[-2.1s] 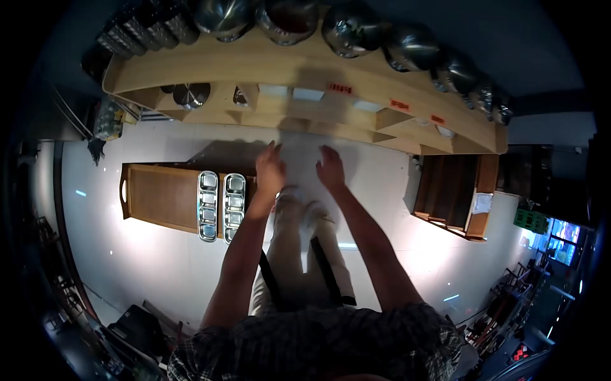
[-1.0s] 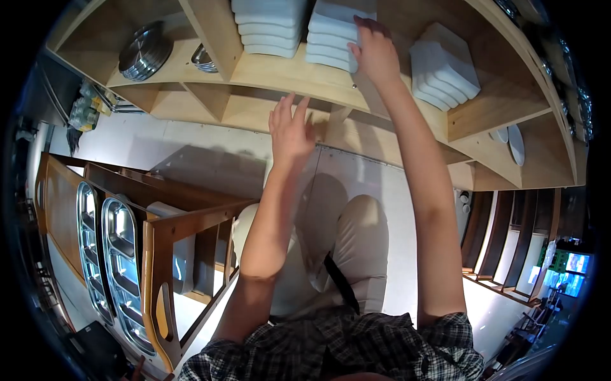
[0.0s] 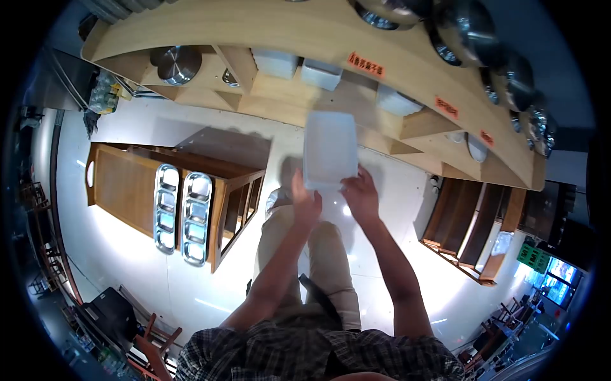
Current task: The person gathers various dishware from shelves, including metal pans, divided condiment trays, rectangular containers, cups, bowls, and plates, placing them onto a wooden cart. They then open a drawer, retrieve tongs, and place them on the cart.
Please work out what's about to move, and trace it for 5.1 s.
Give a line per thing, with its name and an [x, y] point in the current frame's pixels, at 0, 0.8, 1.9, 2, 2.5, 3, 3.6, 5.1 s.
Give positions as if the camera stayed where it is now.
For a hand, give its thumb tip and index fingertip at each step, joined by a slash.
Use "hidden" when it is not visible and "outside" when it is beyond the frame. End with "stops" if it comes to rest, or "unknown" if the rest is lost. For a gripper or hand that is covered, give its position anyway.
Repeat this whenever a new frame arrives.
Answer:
white rectangular dish: [330, 149] [188, 333] [146, 315] [137, 304] [126, 265] [147, 233] [151, 202] [153, 189]
left hand: [314, 189]/[299, 169] [204, 340]/[199, 331] [157, 326]/[155, 320] [148, 317]/[146, 310] [132, 282]/[130, 277] [152, 249]/[153, 246] [152, 223]/[147, 212] [152, 224]/[148, 214]
right hand: [343, 191]/[344, 182] [220, 344]/[219, 341] [161, 334]/[158, 328] [150, 323]/[148, 316] [142, 285]/[138, 278] [157, 252]/[155, 246] [160, 210]/[157, 206] [159, 200]/[160, 196]

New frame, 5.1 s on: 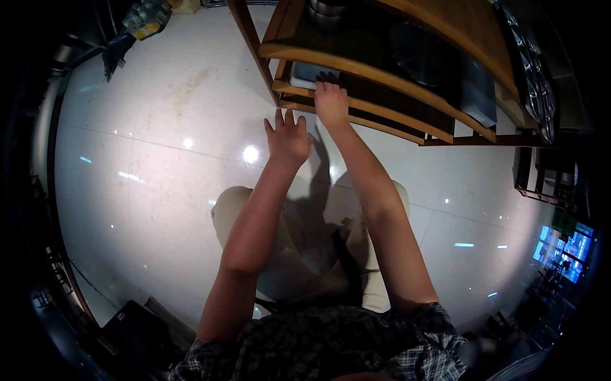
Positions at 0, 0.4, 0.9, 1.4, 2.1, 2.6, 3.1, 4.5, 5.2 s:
left hand: [308, 140]/[299, 119] [306, 162]/[305, 139] [470, 373]/[511, 328] unknown
right hand: [319, 98]/[318, 93] [335, 182]/[330, 163] [505, 348]/[523, 328] unknown

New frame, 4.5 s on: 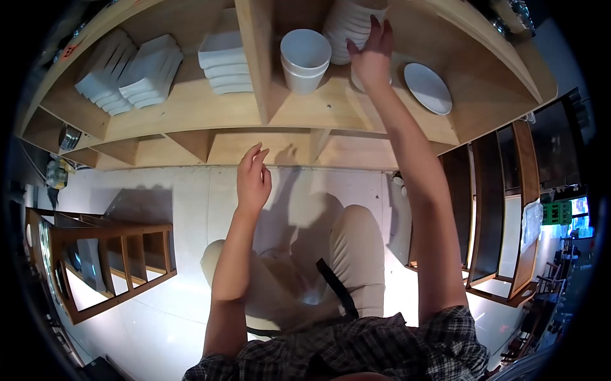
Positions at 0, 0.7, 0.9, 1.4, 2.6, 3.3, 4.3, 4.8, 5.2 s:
white cup: [305, 50] [304, 53] [308, 51] [308, 51] [344, 57] [346, 152] [301, 174] [202, 246] [166, 319]
left hand: [261, 168]/[265, 151] [260, 165]/[264, 151] [264, 165]/[267, 150] [264, 164]/[268, 150] [326, 94]/[285, 66] [332, 153]/[312, 115] [308, 196]/[298, 173] [227, 262]/[220, 261] [192, 324]/[184, 323]
right hand: [351, 40]/[374, 17] [309, 76]/[310, 69] [310, 75]/[312, 69] [312, 74]/[314, 70] [338, 86]/[339, 83] [361, 141]/[351, 145] [309, 198]/[304, 192] [232, 257]/[228, 251] [193, 319]/[187, 317]

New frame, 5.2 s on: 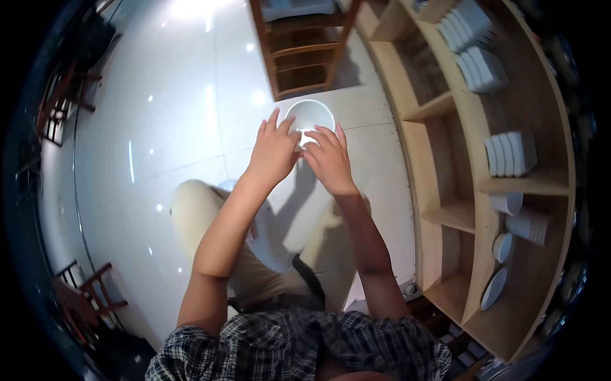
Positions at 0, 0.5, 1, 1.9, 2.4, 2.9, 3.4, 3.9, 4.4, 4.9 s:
white cup: [309, 123] [191, 67] [99, 46] outside outside outside [267, 4] hidden hidden hidden
left hand: [298, 154]/[297, 144] [181, 78]/[178, 70] [76, 85]/[80, 70] outside outside [205, 14]/[216, 7] [212, 14]/[224, 2] [200, 8]/[209, 2] outside unknown
right hand: [306, 155]/[308, 148] [190, 93]/[190, 90] [77, 73]/[82, 69] outside outside [240, 5]/[243, 2] [262, 8]/[264, 9] [202, 13]/[207, 5] outside [28, 136]/[39, 124]

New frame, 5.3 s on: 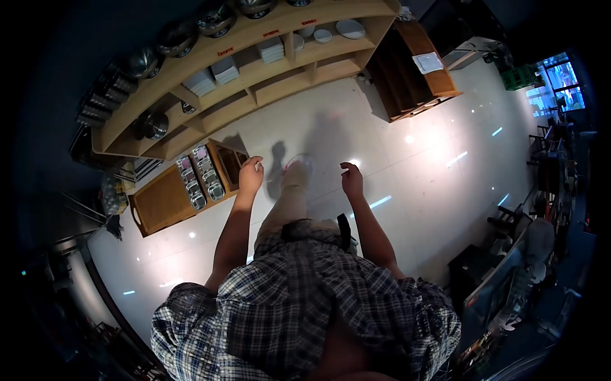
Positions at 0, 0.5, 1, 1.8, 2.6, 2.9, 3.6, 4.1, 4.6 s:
small white bowl: [323, 36] [323, 36] [323, 36] [323, 36] [318, 48] [316, 56] [311, 59] [310, 59] [318, 55]
small white bowl: hidden hidden hidden hidden hidden hidden [309, 19] [318, 27] [322, 47]
left hand: [260, 164]/[261, 158] [293, 84]/[292, 83] [331, 54]/[326, 47] [327, 74]/[325, 68] [322, 62]/[316, 57] [321, 64]/[319, 62] [318, 66]/[315, 65] [317, 66]/[315, 64] [324, 60]/[316, 53]
right hand: [347, 172]/[342, 164] [357, 97]/[352, 94] [379, 65]/[374, 61] [336, 50]/[334, 42] [326, 54]/[325, 51] [325, 60]/[323, 56] [313, 16]/[312, 14] [326, 29]/[324, 26] [329, 52]/[328, 50]

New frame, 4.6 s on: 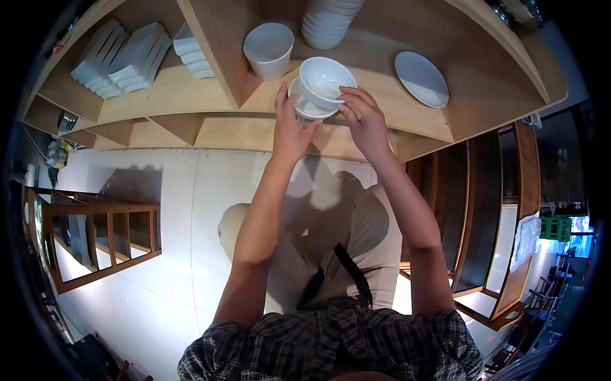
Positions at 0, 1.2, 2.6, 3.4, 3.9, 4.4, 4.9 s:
small white bowl: [311, 101] [323, 109] hidden hidden hidden [69, 314] [92, 269]
small white bowl: [327, 81] [323, 104] hidden hidden hidden [74, 311] [94, 265]
left hand: [320, 121]/[304, 94] [323, 127]/[309, 111] unknown
right hand: [342, 108]/[341, 99] [327, 141]/[338, 118] unknown

